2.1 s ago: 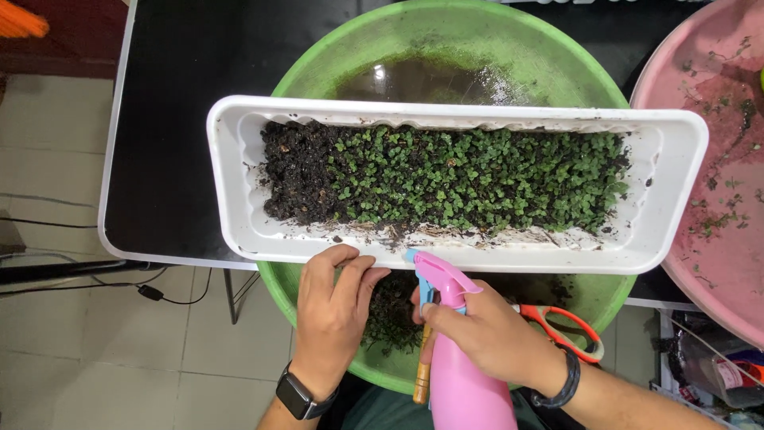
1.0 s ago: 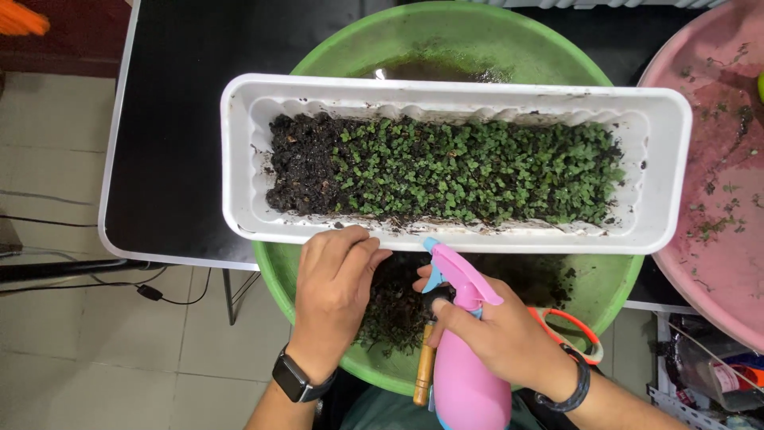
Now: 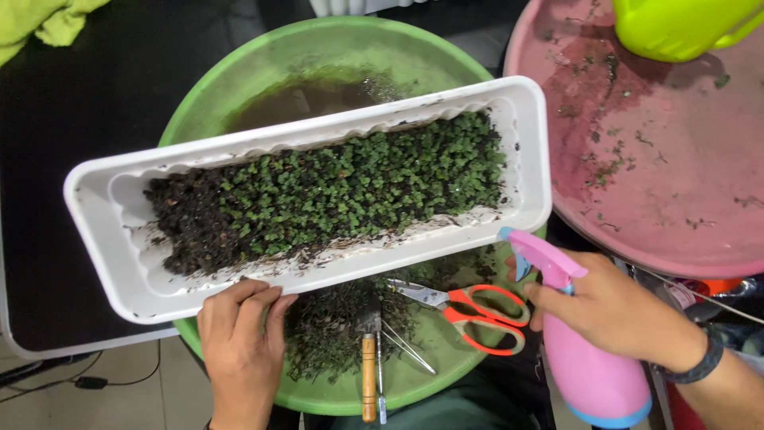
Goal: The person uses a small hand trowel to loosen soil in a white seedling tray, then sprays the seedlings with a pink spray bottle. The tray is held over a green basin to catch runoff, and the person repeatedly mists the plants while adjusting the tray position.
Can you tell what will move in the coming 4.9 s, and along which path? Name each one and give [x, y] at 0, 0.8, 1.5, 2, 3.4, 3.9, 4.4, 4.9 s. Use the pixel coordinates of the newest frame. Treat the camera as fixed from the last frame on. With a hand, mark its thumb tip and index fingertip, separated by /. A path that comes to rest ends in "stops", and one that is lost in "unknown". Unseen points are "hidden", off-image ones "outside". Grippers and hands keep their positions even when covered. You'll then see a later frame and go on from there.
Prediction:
pink spray bottle: [579, 334] [620, 300] [634, 259] [615, 295] [430, 357] [523, 338] [535, 343] [534, 343]
right hand: [528, 287]/[515, 284] [565, 254]/[559, 237] [565, 216]/[585, 216] [553, 246]/[545, 226] [387, 328]/[364, 282] [500, 293]/[486, 254] [513, 297]/[495, 274] [507, 304]/[494, 317]

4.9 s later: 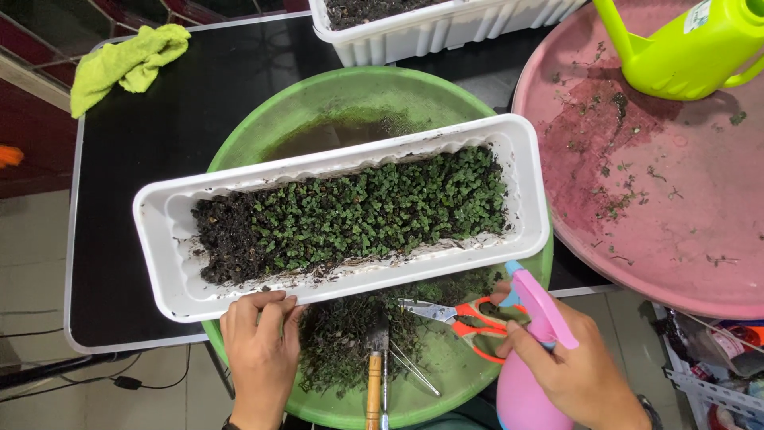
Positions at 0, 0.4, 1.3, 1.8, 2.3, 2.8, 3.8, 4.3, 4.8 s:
white seedling tray with green sprouts: [347, 216] [350, 217] [349, 197] [348, 191] [344, 192] [344, 192] [340, 194] [343, 211] [347, 219]
pink spray bottle: [535, 367] [525, 366] [491, 376] [524, 395] outside outside [468, 358] [456, 361] [460, 350]
left hand: [299, 304]/[288, 304] [300, 306]/[290, 304] [298, 281]/[284, 273] [288, 269]/[281, 258] [433, 297]/[414, 312] [444, 273]/[437, 268] [323, 256]/[315, 270] [328, 278]/[323, 299] [325, 284]/[326, 295]
right hand: [509, 327]/[498, 340] [496, 331]/[483, 297] [463, 354]/[443, 314] [494, 374]/[473, 346] outside/[423, 424] outside [448, 349]/[433, 315] [430, 368]/[422, 320] [437, 355]/[428, 304]

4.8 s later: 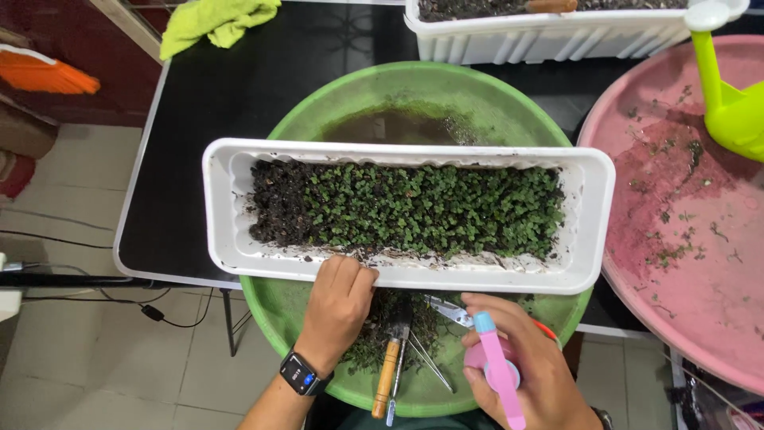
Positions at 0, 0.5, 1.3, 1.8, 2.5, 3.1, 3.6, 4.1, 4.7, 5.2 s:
pink spray bottle: [495, 368] [468, 370] [466, 363] [511, 377] [533, 387] [547, 388] [551, 386] [596, 387] [622, 359] [660, 347]
right hand: [469, 367]/[472, 315] [431, 367]/[418, 317] [440, 340]/[424, 299] [493, 357]/[488, 322] [517, 366]/[512, 332] [533, 362]/[537, 313] [543, 355]/[541, 322] [567, 340]/[571, 302] [577, 295]/[588, 280] [602, 280]/[629, 285]

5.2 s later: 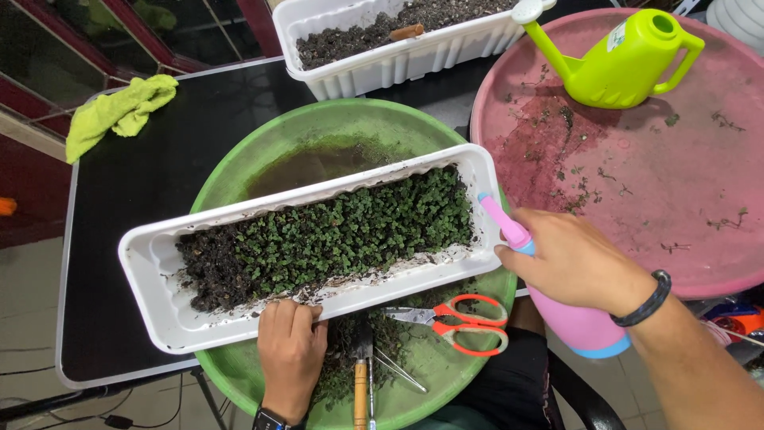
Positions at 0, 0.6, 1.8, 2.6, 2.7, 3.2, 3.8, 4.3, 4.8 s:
pink spray bottle: [563, 291] [572, 321] [438, 289] [423, 277] [423, 280] [413, 285] [422, 338] [410, 385] [401, 383]
left hand: [319, 309]/[311, 320] [319, 306]/[311, 320] [317, 306]/[311, 321] [317, 307]/[312, 319] [319, 307]/[311, 317] [318, 306]/[311, 321] [336, 312]/[315, 313] [330, 322]/[321, 296] [309, 310]/[319, 305]
right hand: [503, 250]/[528, 247] [520, 285]/[538, 286] [415, 230]/[406, 220] [415, 219]/[409, 205] [414, 222]/[406, 214] [401, 223]/[397, 211] [382, 291]/[373, 237] [356, 365]/[337, 348] [346, 363]/[329, 354]

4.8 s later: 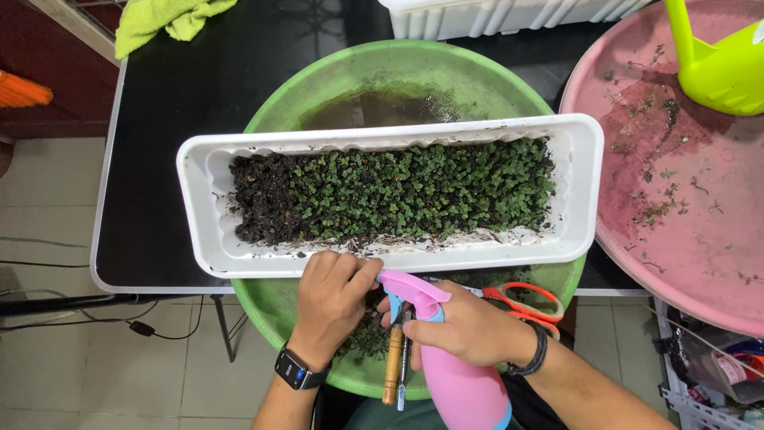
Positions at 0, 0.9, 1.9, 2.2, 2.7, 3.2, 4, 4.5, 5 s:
pink spray bottle: [456, 361] [463, 361] [499, 364] [466, 368] [456, 361] [461, 354] [462, 352] [465, 352] [476, 344]
left hand: [364, 265]/[376, 262] [381, 282]/[379, 251] [375, 270]/[375, 246] [380, 287]/[384, 255] [365, 267]/[364, 266] [376, 275]/[370, 262] [362, 266]/[376, 254] [362, 264]/[375, 252] [374, 288]/[369, 247]
right hand: [401, 329]/[379, 314] [410, 329]/[385, 307] [449, 335]/[431, 301] [405, 338]/[416, 327] [392, 333]/[384, 322] [404, 327]/[387, 314] [406, 326]/[388, 316] [410, 326]/[387, 312] [429, 310]/[409, 255]

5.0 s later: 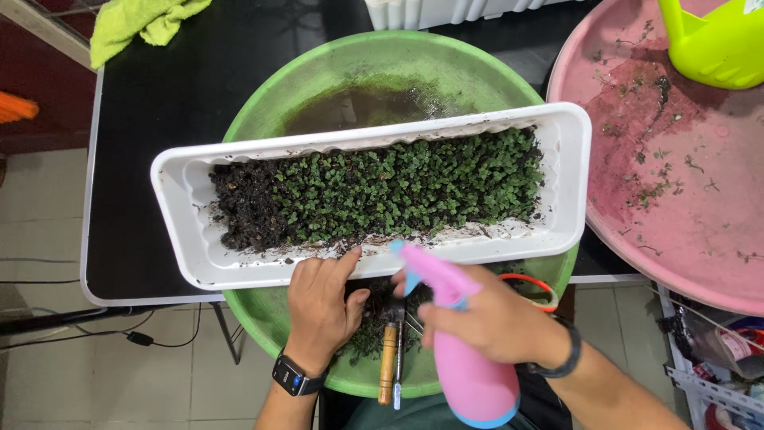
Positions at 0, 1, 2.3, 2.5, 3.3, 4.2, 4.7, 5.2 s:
pink spray bottle: [468, 344] [493, 288] [521, 306] [527, 307] [475, 329] [429, 341] [417, 345] [413, 351]
left hand: [362, 292]/[355, 250] [364, 278]/[358, 255] [363, 271]/[362, 265] [366, 269]/[360, 268] [363, 269]/[358, 272] [358, 267]/[355, 273] stops
right hand: [418, 312]/[397, 256] [481, 225]/[467, 208] [494, 267]/[495, 260] [505, 269]/[501, 227] [441, 294]/[437, 281] [392, 311]/[379, 277] [380, 321]/[370, 287] [376, 332]/[370, 308]

